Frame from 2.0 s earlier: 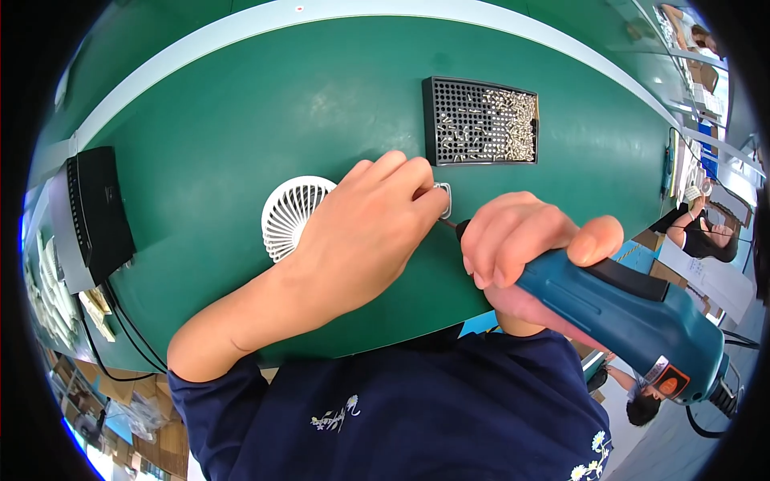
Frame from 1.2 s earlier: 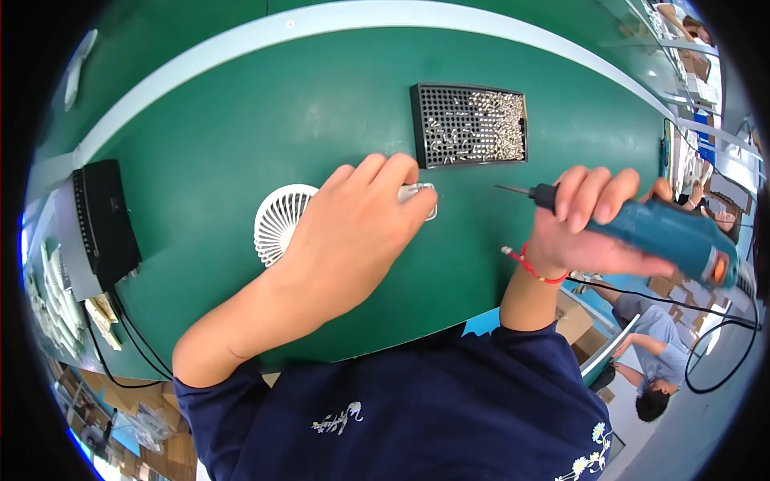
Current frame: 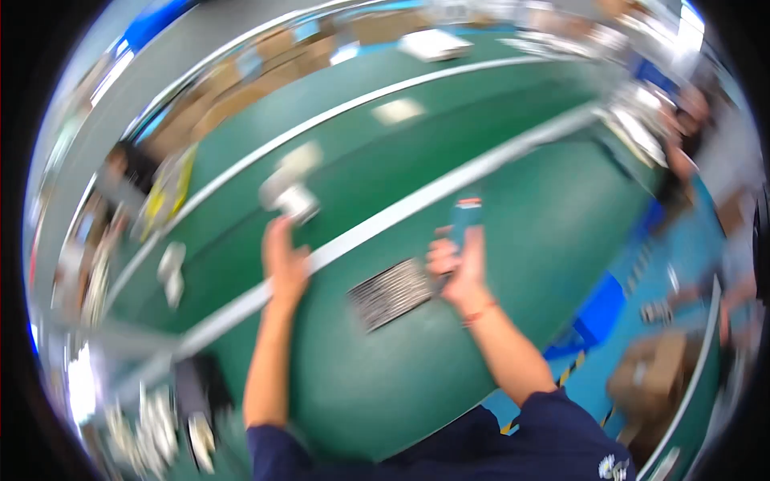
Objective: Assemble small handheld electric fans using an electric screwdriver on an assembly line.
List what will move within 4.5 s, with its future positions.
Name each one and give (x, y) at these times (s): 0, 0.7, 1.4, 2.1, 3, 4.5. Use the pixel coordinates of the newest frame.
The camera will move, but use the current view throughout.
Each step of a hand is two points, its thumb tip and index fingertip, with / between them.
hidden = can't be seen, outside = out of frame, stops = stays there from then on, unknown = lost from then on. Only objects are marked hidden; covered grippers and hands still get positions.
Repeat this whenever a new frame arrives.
teal electric screwdriver: (461, 234) (480, 231) (465, 233) (466, 235) (470, 241) (404, 281)
white handheld fan: (172, 272) (179, 259) (202, 249) (317, 354) (325, 359) (335, 359)
left hand: (297, 252)/(292, 222) (210, 240)/(196, 237) (215, 262)/(222, 247) (344, 366)/(337, 327) (333, 375)/(324, 336) (336, 371)/(327, 350)
right hand: (472, 223)/(445, 233) (489, 215)/(465, 217) (480, 219)/(453, 222) (481, 219)/(450, 226) (479, 218)/(451, 224) (463, 300)/(375, 242)

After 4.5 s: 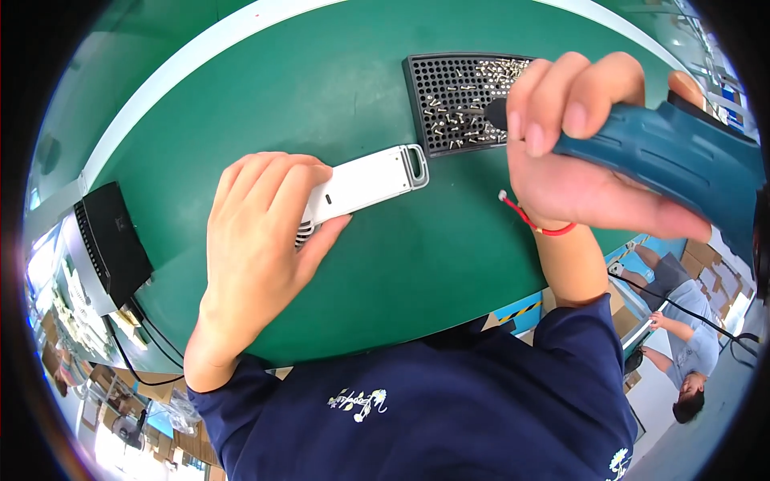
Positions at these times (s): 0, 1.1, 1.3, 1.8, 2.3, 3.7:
teal electric screwdriver: (644, 150) (592, 278) (584, 279) (588, 283) (596, 300) (657, 121)
white handheld fan: (331, 192) (315, 197) stops
left hand: (328, 217)/(321, 177) (422, 287)/(421, 277) (424, 290)/(421, 280) (432, 295)/(431, 285) (391, 229)/(411, 193) (364, 196)/(383, 151)
right hand: (702, 281)/(714, 80) (677, 323)/(655, 195) (674, 319)/(645, 198) (668, 310)/(635, 222) (645, 422)/(728, 297) (706, 236)/(667, 22)

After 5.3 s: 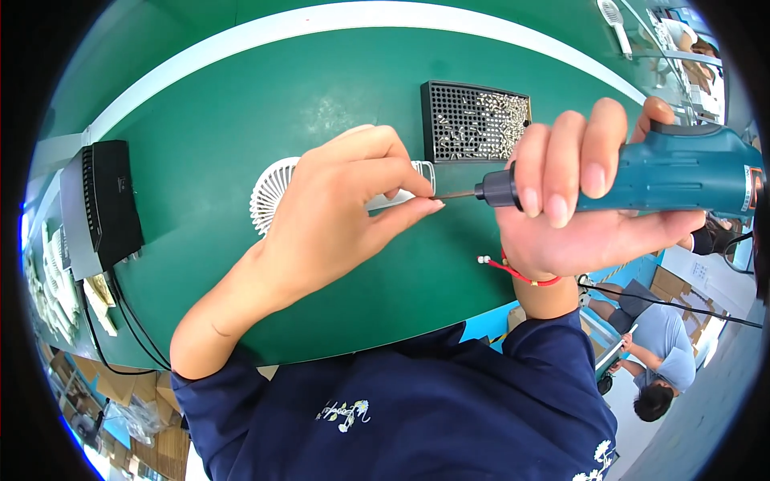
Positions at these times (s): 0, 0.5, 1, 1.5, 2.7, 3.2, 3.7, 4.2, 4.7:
teal electric screwdriver: (629, 179) (610, 228) (613, 178) (603, 192) (598, 155) (590, 146) (585, 154) (578, 149) (571, 134)
white handheld fan: (337, 190) (337, 191) (338, 190) (340, 192) outside outside stops
left hand: (413, 198)/(420, 184) (412, 191)/(413, 175) (411, 187)/(410, 175) (398, 201)/(410, 173) outside (171, 4)/outside unknown
right hand: (703, 237)/(680, 97) (659, 302)/(652, 128) (678, 243)/(648, 90) (617, 295)/(558, 97) (625, 166)/(601, 129) (613, 149)/(590, 121) (601, 152)/(584, 130) (600, 150)/(579, 125) (594, 138)/(571, 112)

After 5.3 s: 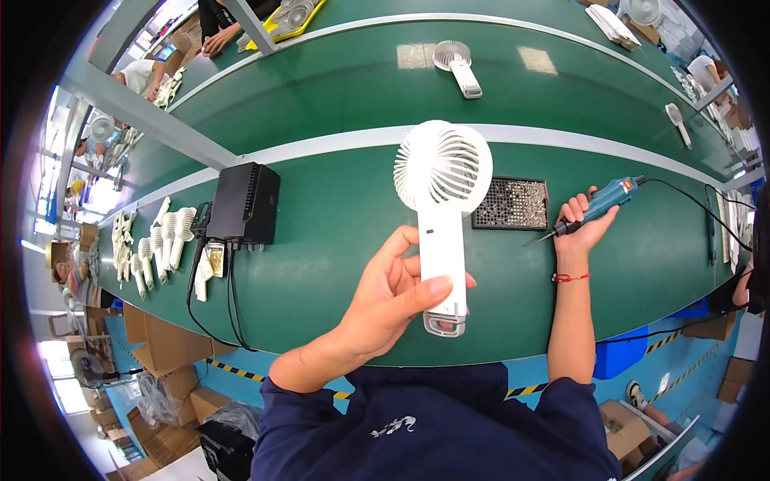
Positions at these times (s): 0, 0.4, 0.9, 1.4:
white handheld fan: (442, 216) (430, 220) (405, 228) (420, 224)
left hand: (445, 283)/(442, 245) (440, 287)/(432, 248) (435, 257)/(434, 257) (402, 252)/(417, 222)
right hand: (616, 204)/(592, 188) (616, 205)/(591, 189) (618, 202)/(593, 190) (637, 206)/(603, 182)

